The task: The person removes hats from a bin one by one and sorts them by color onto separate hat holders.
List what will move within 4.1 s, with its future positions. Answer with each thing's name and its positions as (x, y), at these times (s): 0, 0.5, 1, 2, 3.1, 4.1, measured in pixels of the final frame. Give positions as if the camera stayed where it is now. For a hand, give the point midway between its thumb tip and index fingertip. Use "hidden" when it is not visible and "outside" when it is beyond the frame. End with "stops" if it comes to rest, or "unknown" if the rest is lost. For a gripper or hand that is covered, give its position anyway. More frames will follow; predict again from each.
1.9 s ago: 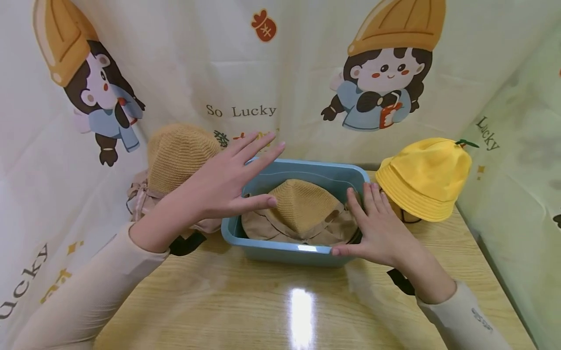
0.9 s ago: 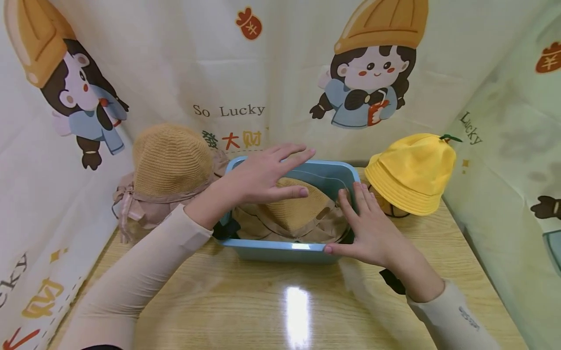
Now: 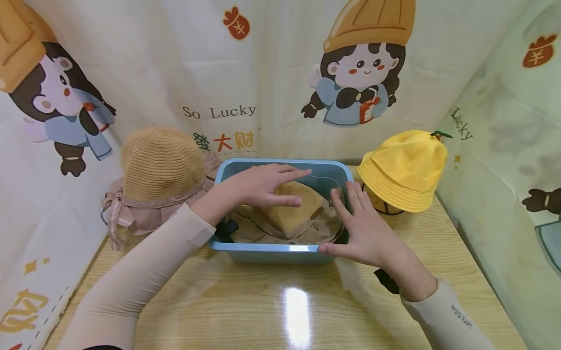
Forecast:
left hand: (307, 188) (305, 193) (297, 192) (273, 195) (276, 192) (286, 186)

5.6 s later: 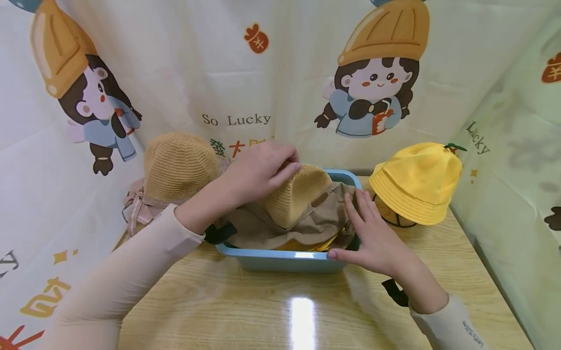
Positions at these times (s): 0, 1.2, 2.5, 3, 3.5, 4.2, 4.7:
woven straw hat with brown fabric brim: (291, 207) (258, 177) (172, 122) (178, 140) (180, 144) (180, 148) (180, 149)
left hand: (295, 166) (225, 95) (100, 19) (133, 66) (141, 78) (146, 84) (145, 79)

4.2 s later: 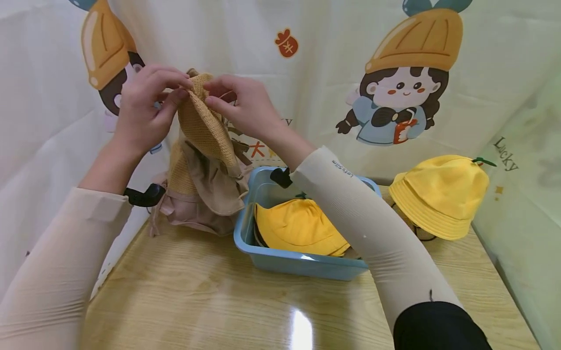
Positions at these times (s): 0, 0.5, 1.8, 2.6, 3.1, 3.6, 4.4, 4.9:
woven straw hat with brown fabric brim: (210, 146) (210, 147) (204, 147) (200, 157) (200, 159) (194, 156) (200, 167) (201, 173)
left hand: (185, 83) (184, 79) (167, 81) (167, 97) (166, 115) (151, 116) (184, 114) (200, 131)
right hand: (202, 92) (196, 93) (220, 83) (211, 100) (219, 123) (224, 116) (206, 104) (190, 117)

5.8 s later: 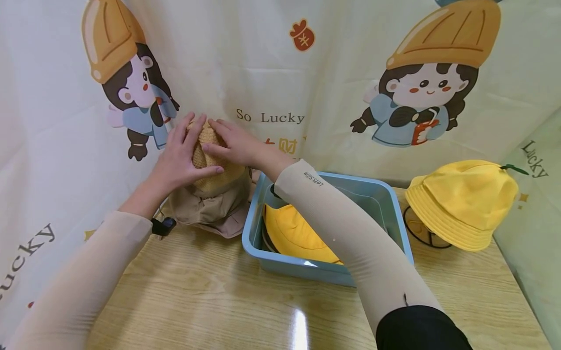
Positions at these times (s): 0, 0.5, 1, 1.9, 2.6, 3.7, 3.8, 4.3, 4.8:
left hand: (211, 142) (210, 147) (194, 145) (191, 157) (202, 150) (211, 138) (209, 138) (210, 139) (215, 141)
right hand: (202, 131) (201, 135) (193, 136) (197, 144) (206, 146) (214, 144) (213, 145) (210, 146) (214, 148)

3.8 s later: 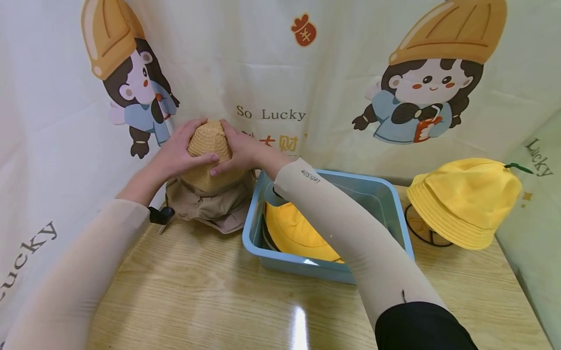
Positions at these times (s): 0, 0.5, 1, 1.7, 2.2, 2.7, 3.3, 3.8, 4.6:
left hand: (209, 136) (210, 136) (215, 138) (213, 136) (214, 135) (222, 151) (267, 222) (283, 242) (288, 238)
right hand: (213, 142) (210, 144) (214, 146) (222, 147) (229, 149) (253, 142) (278, 158) (292, 174) (306, 197)

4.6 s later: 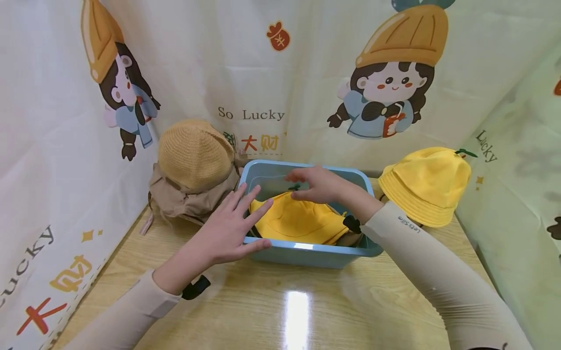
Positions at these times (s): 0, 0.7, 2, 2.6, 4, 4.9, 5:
yellow bucket hat with green sprout: (298, 219) (298, 219) (299, 221) (299, 207) (332, 161) (374, 170) (380, 168)
right hand: (287, 189) (292, 196) (292, 204) (304, 177) (351, 126) (406, 118) (416, 117)

